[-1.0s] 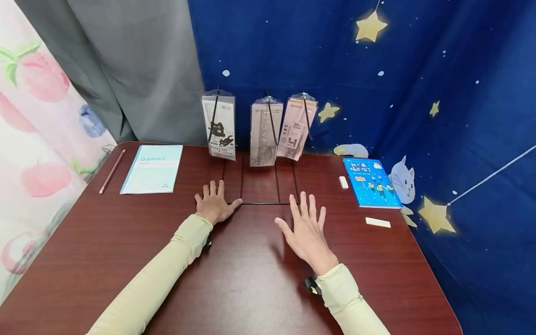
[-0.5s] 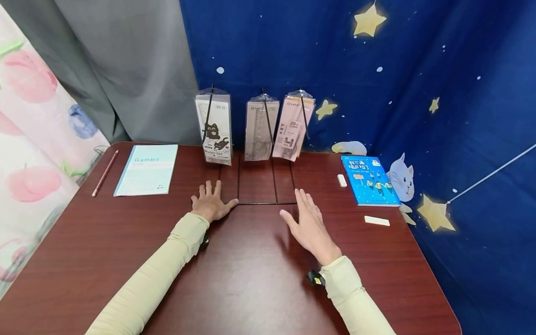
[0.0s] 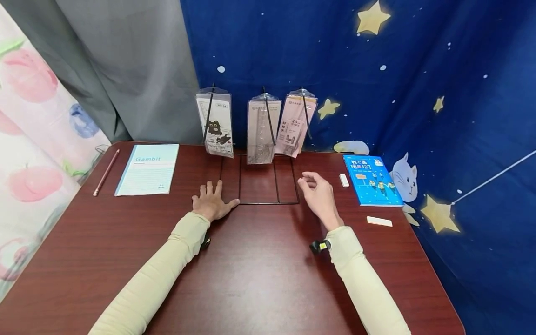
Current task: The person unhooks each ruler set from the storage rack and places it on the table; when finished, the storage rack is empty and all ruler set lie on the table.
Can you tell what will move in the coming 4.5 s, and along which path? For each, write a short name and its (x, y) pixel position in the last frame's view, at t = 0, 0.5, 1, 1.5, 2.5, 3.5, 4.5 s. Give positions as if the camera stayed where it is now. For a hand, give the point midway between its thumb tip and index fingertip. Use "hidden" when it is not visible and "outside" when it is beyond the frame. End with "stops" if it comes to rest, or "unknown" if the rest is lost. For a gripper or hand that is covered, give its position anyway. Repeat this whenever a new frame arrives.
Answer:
pink ruler set: (295, 126) (295, 126) (294, 126) (294, 127) (295, 136) (294, 143) (296, 149)
right hand: (296, 177) (303, 150) (300, 140) (297, 132) (301, 136) (302, 143) (305, 148)

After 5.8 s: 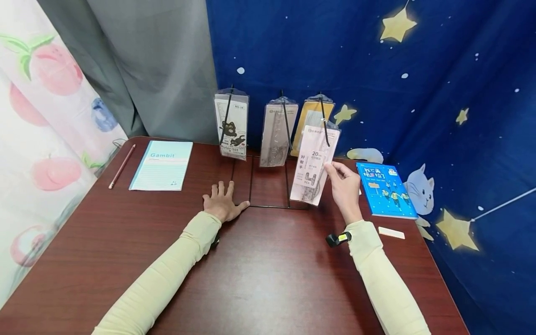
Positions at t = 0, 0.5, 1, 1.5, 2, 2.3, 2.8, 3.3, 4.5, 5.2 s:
pink ruler set: (315, 164) (315, 167) (316, 172) (317, 177) (317, 184) (317, 188) (318, 196) (335, 208) (369, 241) (368, 245)
right hand: (322, 162) (323, 166) (324, 170) (325, 175) (325, 181) (326, 186) (327, 193) (345, 205) (377, 234) (375, 237)

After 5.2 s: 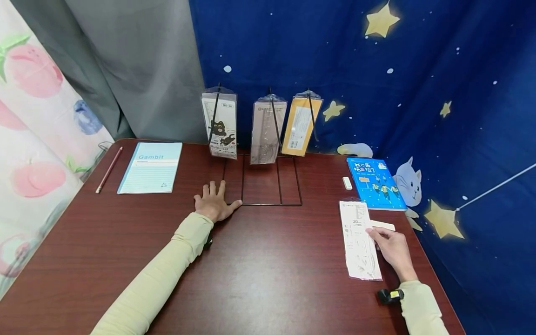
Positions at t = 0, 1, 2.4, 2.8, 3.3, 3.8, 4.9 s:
right hand: (366, 231) (365, 231) (330, 168) (327, 156) (316, 147) (309, 137) (303, 133)

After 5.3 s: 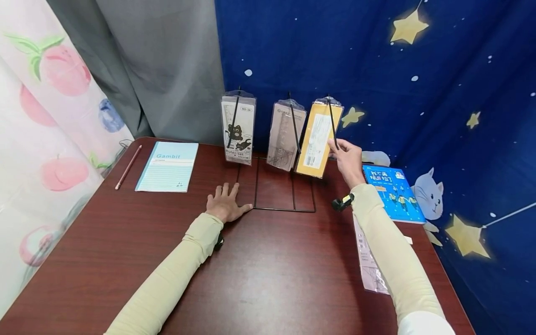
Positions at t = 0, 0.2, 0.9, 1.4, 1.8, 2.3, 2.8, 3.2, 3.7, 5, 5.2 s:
yellow ruler set: (318, 140) (319, 140) (319, 145) (321, 149) (320, 153) (319, 156) (320, 160) (321, 163) (322, 166) (326, 179) (325, 182)
right hand: (324, 139) (325, 140) (325, 145) (327, 150) (327, 153) (326, 156) (327, 159) (328, 162) (329, 166) (335, 178) (334, 181)

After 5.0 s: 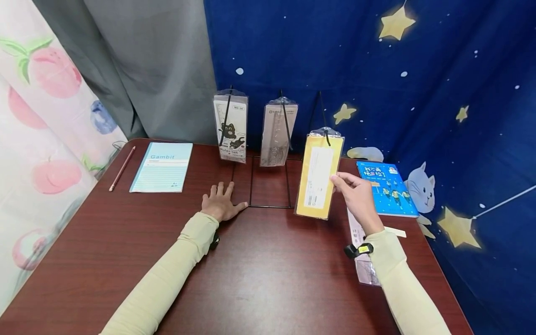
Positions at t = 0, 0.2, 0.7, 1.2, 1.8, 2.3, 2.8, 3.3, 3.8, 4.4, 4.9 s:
yellow ruler set: (319, 176) (318, 178) (318, 185) (319, 191) (327, 207) (334, 232) (335, 243) (336, 246) stops
right hand: (327, 175) (327, 177) (327, 184) (328, 190) (338, 205) (342, 227) (342, 236) (342, 239) (343, 242) (331, 205) (310, 172)

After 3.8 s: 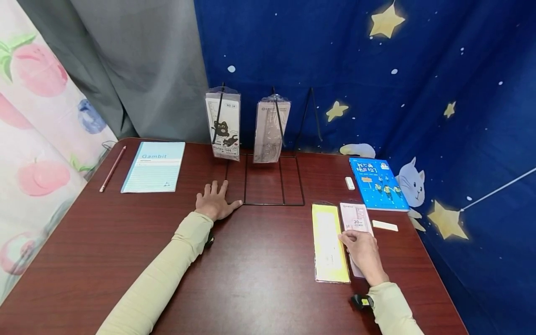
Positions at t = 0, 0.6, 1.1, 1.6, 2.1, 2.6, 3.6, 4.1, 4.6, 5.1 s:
translucent grey ruler set: (271, 130) (271, 130) (271, 130) (271, 130) (271, 131) (270, 134) (271, 149) (272, 153) (273, 158) (273, 161)
right hand: (337, 237) (325, 202) (303, 170) (284, 143) (278, 134) (275, 133) (279, 142) (280, 146) (281, 150) (280, 153)

